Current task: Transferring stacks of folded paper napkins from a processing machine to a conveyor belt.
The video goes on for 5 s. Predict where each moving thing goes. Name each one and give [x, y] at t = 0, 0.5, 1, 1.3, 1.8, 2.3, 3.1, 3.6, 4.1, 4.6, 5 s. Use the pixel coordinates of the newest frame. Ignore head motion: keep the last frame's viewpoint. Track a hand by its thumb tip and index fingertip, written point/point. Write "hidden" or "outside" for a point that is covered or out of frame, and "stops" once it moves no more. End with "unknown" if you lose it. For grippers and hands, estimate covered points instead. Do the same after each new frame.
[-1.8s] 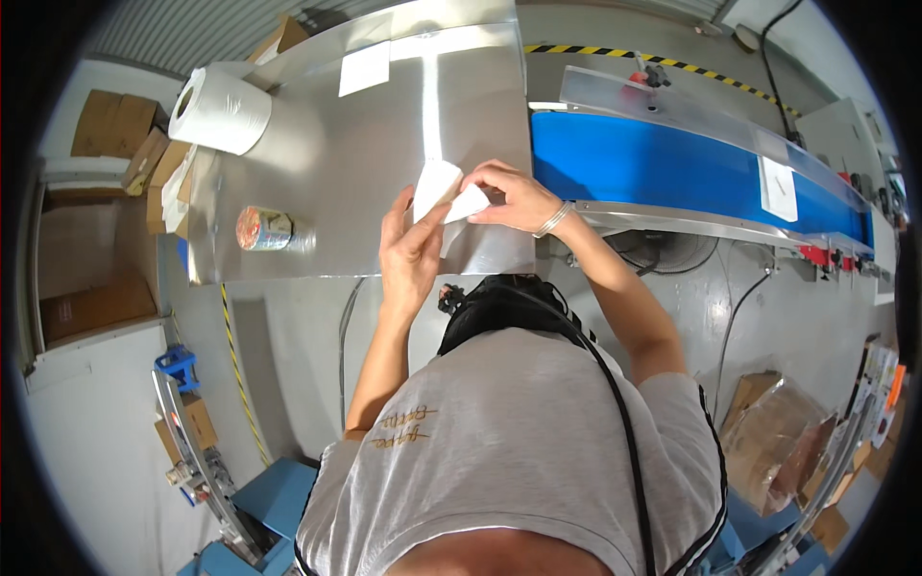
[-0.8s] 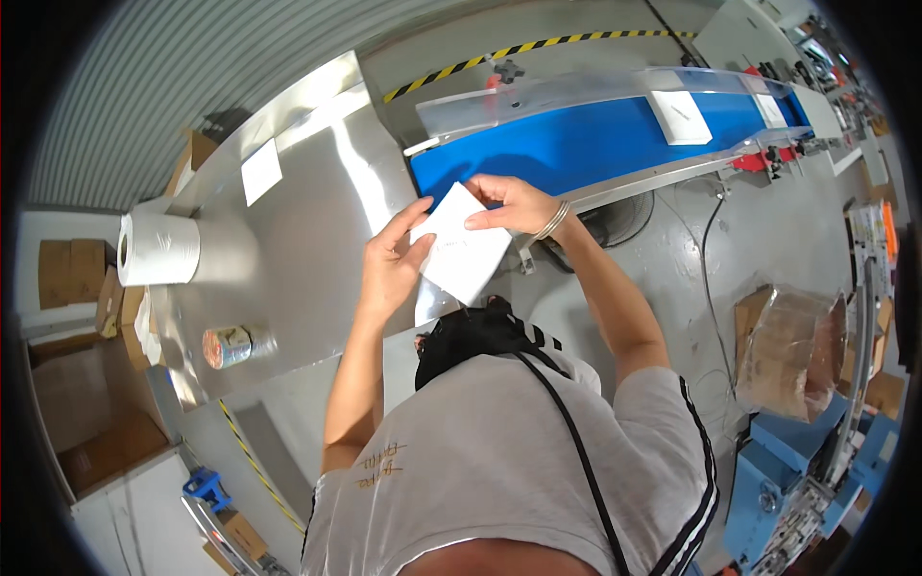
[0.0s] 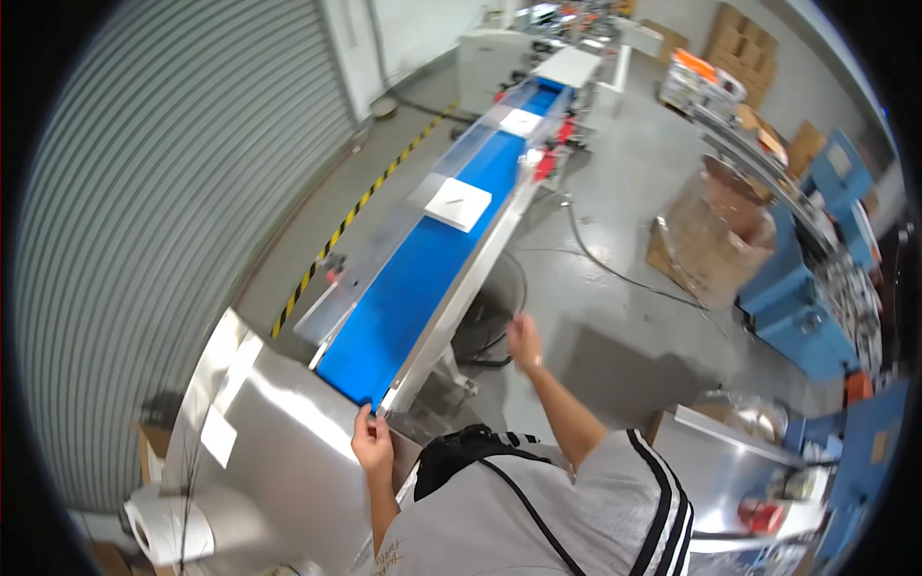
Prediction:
red can: [761, 514] [761, 514] [761, 514] [761, 514] [761, 514] [761, 514] [764, 511] [755, 515] [759, 513] [762, 514] [767, 487]
left hand: [382, 417]/[369, 405] [386, 391]/[378, 379] [386, 382]/[377, 364] [459, 450]/[455, 432] [657, 562]/[667, 555] [752, 519]/[768, 502] [746, 524]/[771, 496] [737, 527]/[761, 497] [742, 525]/[764, 493] [745, 527]/[767, 499] [752, 496]/[768, 470]
right hand: [510, 328]/[516, 325] [524, 491]/[524, 492] [515, 532]/[516, 524] [529, 560]/[531, 553] outside outside [761, 522]/[770, 512] [749, 528]/[763, 515] stops

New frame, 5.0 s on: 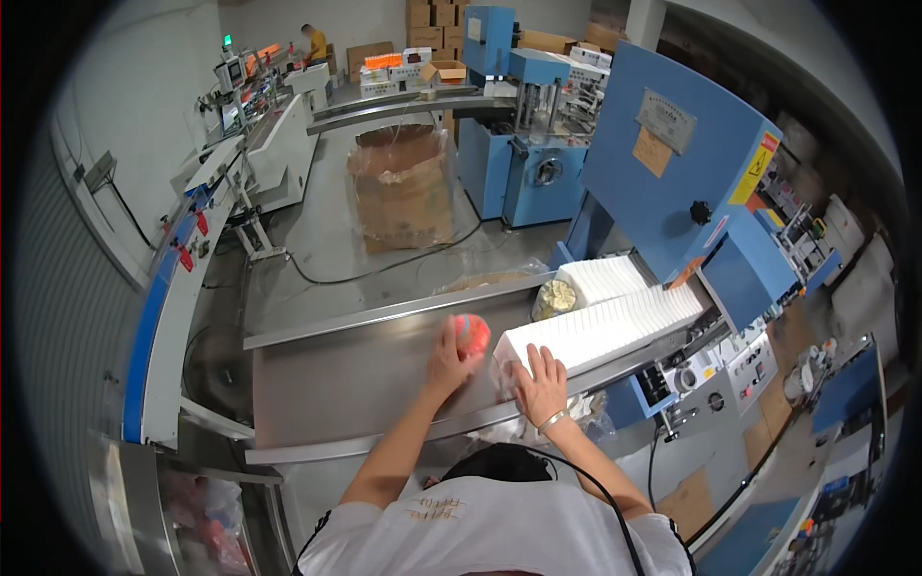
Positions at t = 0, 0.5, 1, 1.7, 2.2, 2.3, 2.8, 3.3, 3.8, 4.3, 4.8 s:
red can: [470, 337] [457, 323] [457, 323] [457, 323] [457, 323] [457, 323] [457, 323] [457, 323] [457, 323] [457, 323] [446, 324]
long row of folded white napkins: [583, 336] [589, 332] [582, 342] [585, 340] [587, 338] [587, 337] [583, 336] [574, 342] [506, 370] [465, 360] [475, 367]
left hand: [477, 359]/[456, 321] [517, 403]/[506, 367] [520, 391]/[497, 359] [516, 387]/[483, 359] [515, 387]/[480, 360] [514, 386]/[480, 361] [514, 386]/[477, 362] [512, 358]/[484, 354] [434, 389]/[419, 381] [398, 387]/[378, 374] [407, 399]/[393, 379]
right hand: [520, 388]/[517, 367] [527, 398]/[521, 375] [626, 378]/[635, 363] [653, 340]/[665, 322] [655, 340]/[664, 323] [656, 340]/[663, 323] [655, 328]/[657, 324] [639, 325]/[650, 323] [569, 369]/[575, 344] [542, 342]/[560, 304] [438, 337]/[453, 307]

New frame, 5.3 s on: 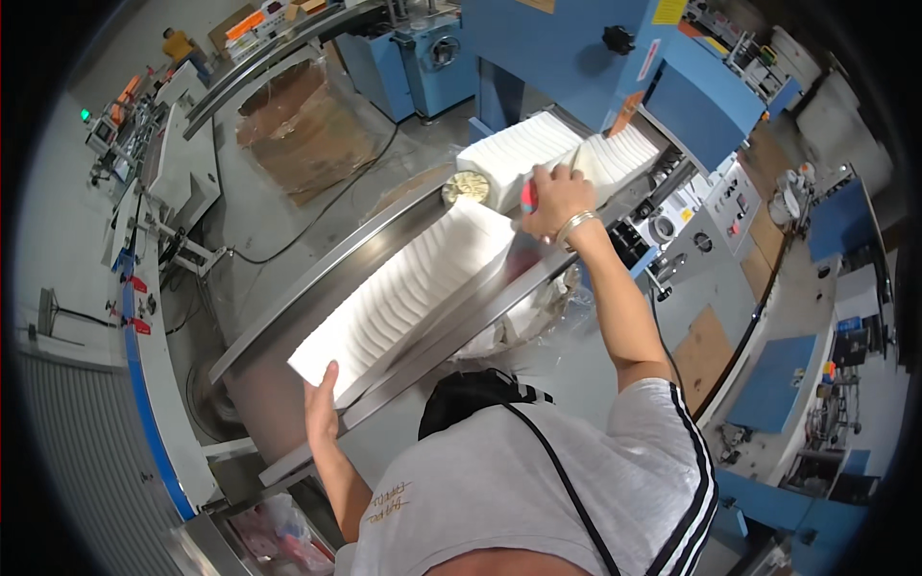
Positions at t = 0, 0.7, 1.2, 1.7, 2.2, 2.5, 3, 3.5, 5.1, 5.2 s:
red can: [534, 199] [554, 210] [552, 201] [569, 208] stops
long row of folded white napkins: [406, 292] [406, 299] [406, 298] [374, 327] [315, 382] [305, 390] [273, 401] [199, 565] outside outside
left hand: [335, 365]/[316, 354] [321, 372]/[308, 366] [323, 376]/[314, 372] [320, 369]/[311, 365] [260, 409]/[270, 404] [269, 403]/[275, 399] [275, 411]/[276, 402] [222, 555]/[212, 543] [206, 539]/[212, 529] [205, 538]/[210, 528]
right hand: [525, 218]/[538, 174] [537, 208]/[562, 179] [539, 185]/[554, 170] [445, 258]/[452, 243] [411, 267]/[427, 273] [397, 303]/[414, 286] [353, 322]/[357, 298] [207, 468]/[180, 427] outside outside

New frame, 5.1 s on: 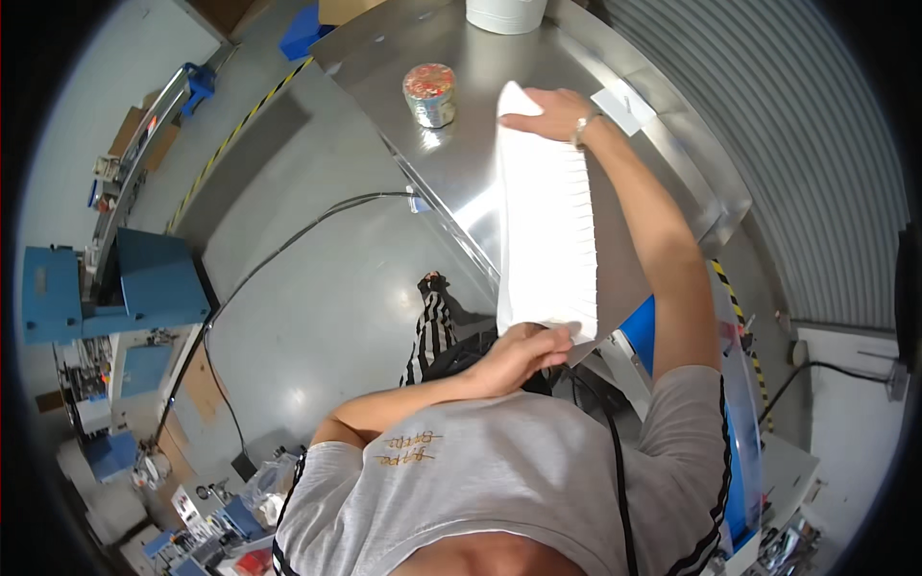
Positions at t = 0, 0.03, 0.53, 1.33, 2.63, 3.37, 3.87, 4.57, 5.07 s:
long row of folded white napkins: [547, 219] [547, 218] [524, 200] [513, 193] [507, 172] stops
small white napkin stack: hidden hidden hidden [635, 322] [720, 421] [720, 421] [720, 421] hidden hidden
small white napkin stack: hidden hidden hidden hidden hidden [689, 359] [762, 512] stops
small white napkin stack: hidden hidden hidden hidden hidden hidden hidden [687, 363] [731, 438]
left hand: [562, 328]/[568, 325] [564, 332]/[573, 325] [582, 335]/[584, 323] [577, 316]/[603, 287] [569, 291]/[591, 282] [566, 276]/[588, 264] [562, 277]/[582, 271] [562, 266]/[581, 258] [569, 278]/[584, 261]
right hand: [508, 123]/[532, 99] [491, 126]/[512, 102] [515, 137]/[515, 103] [601, 308]/[618, 281] [607, 311]/[630, 283] [692, 353]/[693, 362] [595, 296]/[618, 270] [690, 357]/[707, 366] [590, 291]/[603, 263]

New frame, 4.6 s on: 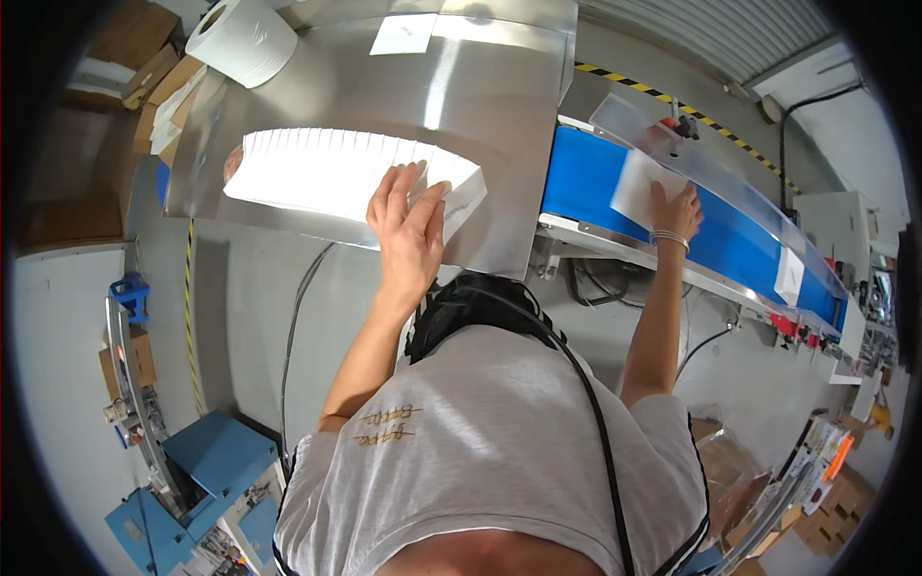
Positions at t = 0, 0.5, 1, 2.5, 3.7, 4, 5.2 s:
small white napkin stack: [648, 192] [736, 236] [736, 236] hidden hidden hidden hidden
small white napkin stack: hidden [476, 197] [635, 190] hidden hidden hidden hidden
small white napkin stack: hidden hidden [467, 193] [796, 281] [796, 281] hidden hidden
small white napkin stack: hidden hidden hidden [456, 187] [639, 192] [699, 218] hidden
small white napkin stack: hidden hidden hidden hidden hidden [467, 191] [805, 282]
left hand: [438, 209]/[445, 189] [450, 214]/[448, 190] [423, 206]/[426, 176] [440, 211]/[439, 182] [420, 203]/[428, 179] [422, 209]/[436, 188] [390, 197]/[393, 168]
right hand: [652, 184]/[676, 179] [492, 204]/[485, 172] [653, 179]/[674, 174] [476, 186]/[487, 178] [648, 179]/[678, 174] [482, 209]/[473, 163] [579, 164]/[588, 169]

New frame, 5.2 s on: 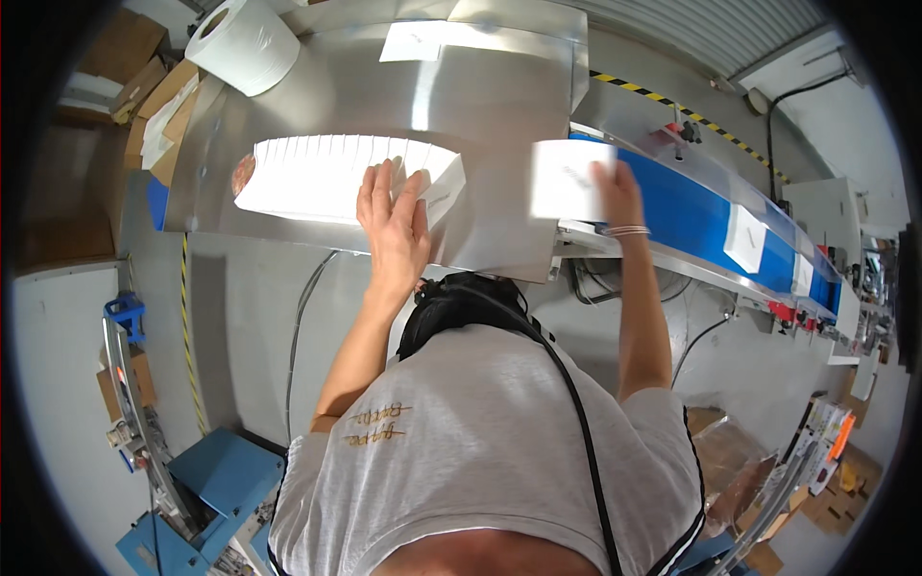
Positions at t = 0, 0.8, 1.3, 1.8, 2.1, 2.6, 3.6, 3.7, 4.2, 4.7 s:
small white napkin stack: [572, 180] [776, 254] [776, 254] [776, 254] [776, 254] [776, 254] hidden hidden hidden hidden
small white napkin stack: hidden [537, 181] [685, 205] [685, 205] [685, 205] [685, 205] [685, 205] [685, 205] hidden hidden
small white napkin stack: hidden hidden [417, 178] [575, 173] [778, 245] [778, 245] [778, 245] [778, 245] [778, 245] hidden
small white napkin stack: hidden hidden hidden hidden [400, 174] [495, 174] [732, 224] stops
small white napkin stack: hidden hidden hidden hidden hidden hidden [492, 176] [559, 168] [661, 195] [661, 195]
small white napkin stack: hidden hidden hidden hidden hidden hidden hidden hidden [405, 177] [587, 172]
left hand: [416, 205]/[420, 176] [409, 203]/[404, 171] [412, 208]/[426, 186] [393, 197]/[395, 168] [395, 201]/[406, 175] [389, 195]/[377, 160] [371, 192]/[365, 162] [366, 194]/[366, 166] [374, 198]/[386, 177] [352, 195]/[356, 167]
right hand: [590, 170]/[598, 175] [561, 168]/[565, 167] [498, 193]/[491, 147] [606, 170]/[613, 171] [574, 168]/[591, 138] [535, 165]/[537, 154] [523, 168]/[528, 161] [582, 165]/[589, 167] [435, 189]/[421, 149] [599, 167]/[610, 169]

